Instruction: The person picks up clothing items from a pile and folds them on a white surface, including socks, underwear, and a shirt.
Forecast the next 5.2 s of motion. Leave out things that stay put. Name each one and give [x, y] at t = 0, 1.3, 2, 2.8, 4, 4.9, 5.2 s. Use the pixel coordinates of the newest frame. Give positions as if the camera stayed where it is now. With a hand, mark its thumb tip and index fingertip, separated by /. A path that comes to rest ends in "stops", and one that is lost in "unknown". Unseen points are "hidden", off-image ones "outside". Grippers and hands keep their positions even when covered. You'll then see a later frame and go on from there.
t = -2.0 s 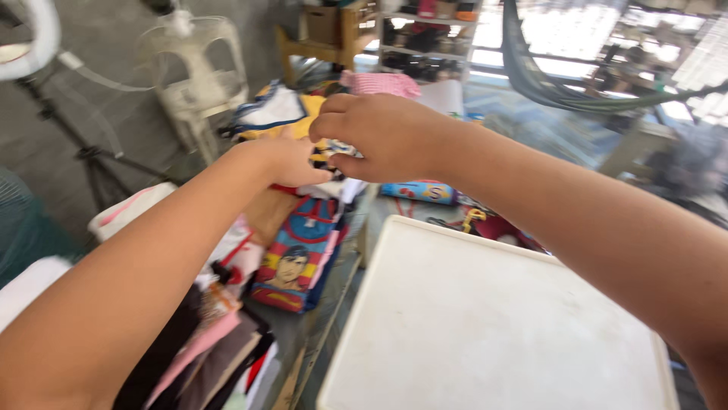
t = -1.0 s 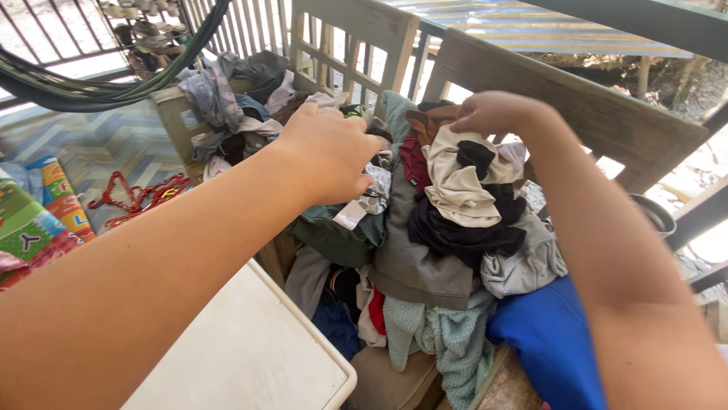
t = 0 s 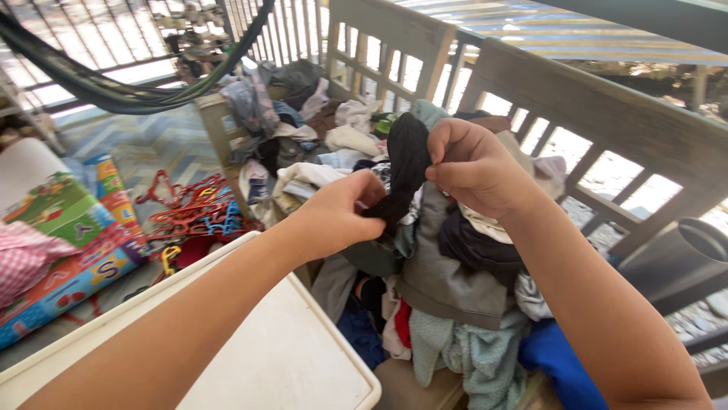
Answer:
black sock: [404, 169] [146, 371] [150, 386] [147, 388] hidden hidden hidden
left hand: [379, 225]/[382, 201] [105, 404]/[87, 401] [100, 395]/[100, 389] outside/[106, 398] unknown
right hand: [429, 174]/[441, 157] [168, 363]/[170, 347] [191, 363]/[198, 346] [180, 368]/[191, 352] unknown

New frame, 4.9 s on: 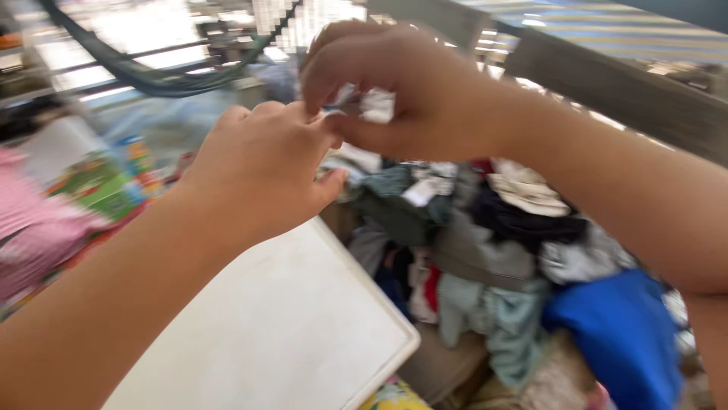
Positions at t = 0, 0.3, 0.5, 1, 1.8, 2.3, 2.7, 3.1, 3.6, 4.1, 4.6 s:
black underwear: [523, 224] [523, 224] [523, 224] [543, 206] [496, 111] [178, 277] [199, 350] [203, 349] [200, 360] [211, 332] [203, 340]
left hand: [338, 176]/[325, 148] [492, 156]/[481, 136] [507, 172]/[497, 157] [488, 188]/[481, 177] [448, 190]/[422, 122] [140, 307]/[152, 274] [156, 383]/[125, 357] [157, 388]/[159, 357] outside [146, 339]/[127, 331] [118, 356]/[103, 356]
right hand: [335, 128]/[320, 110] [579, 145]/[573, 131] [573, 187]/[567, 182] [594, 173]/[597, 165] [551, 23]/[518, 23] [226, 180]/[211, 172] [242, 274]/[243, 255] [214, 379]/[211, 330] [242, 349]/[232, 340] [226, 277]/[236, 271] [238, 295]/[238, 281]

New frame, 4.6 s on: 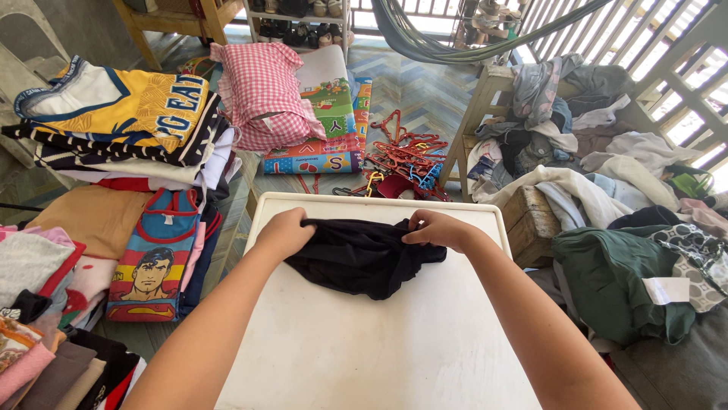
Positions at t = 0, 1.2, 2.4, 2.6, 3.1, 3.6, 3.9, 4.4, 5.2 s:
black underwear: [362, 257] [367, 175] [345, 188] [364, 188] [375, 155] [369, 172] [369, 146] [379, 217] [399, 266]
left hand: [313, 227]/[304, 221] [253, 85]/[294, 97] [224, 161]/[225, 162] [243, 148]/[248, 150] [245, 78]/[249, 81] [242, 104]/[236, 85] [248, 93]/[262, 66] [289, 248]/[290, 239] [415, 377]/[413, 369]
right hand: [407, 242]/[410, 232] [442, 153]/[420, 152] [491, 116]/[497, 118] [515, 135]/[512, 128] [501, 100]/[502, 85] [522, 121]/[518, 120] [518, 73]/[517, 73] [492, 232]/[485, 228] [508, 224]/[503, 213]

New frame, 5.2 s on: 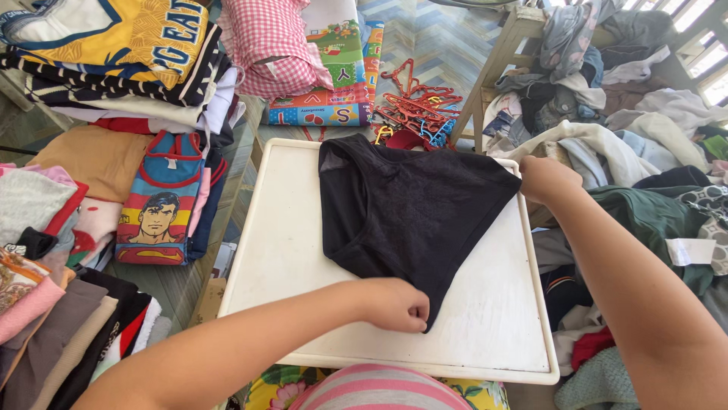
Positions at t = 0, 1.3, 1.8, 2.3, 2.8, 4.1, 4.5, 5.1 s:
black underwear: [409, 222] [398, 204] [393, 185] [391, 184] [387, 184] [380, 232] [385, 232] [387, 149]
left hand: [423, 329]/[420, 322] [284, 241]/[293, 231] [306, 194]/[294, 183] [366, 185]/[366, 182] [374, 141]/[353, 129] [358, 225]/[327, 204] [360, 209]/[351, 193] [333, 111]/[338, 100]
right hand: [526, 184]/[522, 173] [485, 234]/[471, 228] [456, 152]/[479, 132] [448, 174]/[467, 148] [445, 173]/[464, 149] [404, 158]/[389, 123] [436, 262]/[424, 235] [463, 98]/[459, 96]

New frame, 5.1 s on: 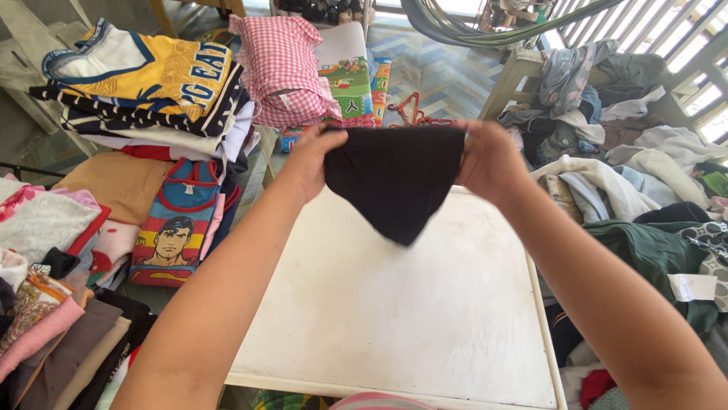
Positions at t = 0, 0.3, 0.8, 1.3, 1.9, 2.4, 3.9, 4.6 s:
black underwear: [394, 177] [382, 175] [376, 245] [370, 238] [154, 169] outside outside hidden
left hand: [345, 140]/[349, 131] [331, 197]/[321, 186] [353, 218]/[329, 207] [344, 214]/[307, 194] [114, 120]/[171, 77] outside [164, 214]/[148, 140] outside
right hand: [466, 132]/[462, 130] [435, 191]/[434, 174] [417, 216]/[427, 208] [395, 228]/[410, 226] [196, 111]/[152, 95] outside [53, 185]/outside outside

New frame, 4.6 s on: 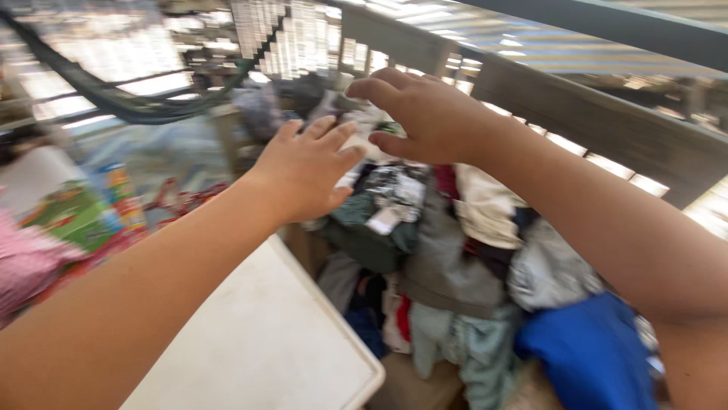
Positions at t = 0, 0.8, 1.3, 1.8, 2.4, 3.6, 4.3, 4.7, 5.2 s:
beige and brown shirt: [487, 207] [487, 192] [334, 241] [53, 311] [128, 402] outside outside [50, 344] [64, 375]
left hand: [348, 196]/[368, 145] [430, 244]/[433, 204] [306, 231]/[303, 230] outside outside [69, 319]/[82, 285] [27, 322]/[60, 300] [36, 361]/[4, 353] [36, 331]/[73, 308]
right hand: [379, 142]/[355, 91] [495, 179]/[495, 185] [338, 153]/[335, 161] [163, 236]/[152, 228] [226, 337]/[218, 343] [95, 270]/[79, 273] [98, 334]/[99, 328] [94, 182]/[105, 197] [107, 364]/[93, 356]

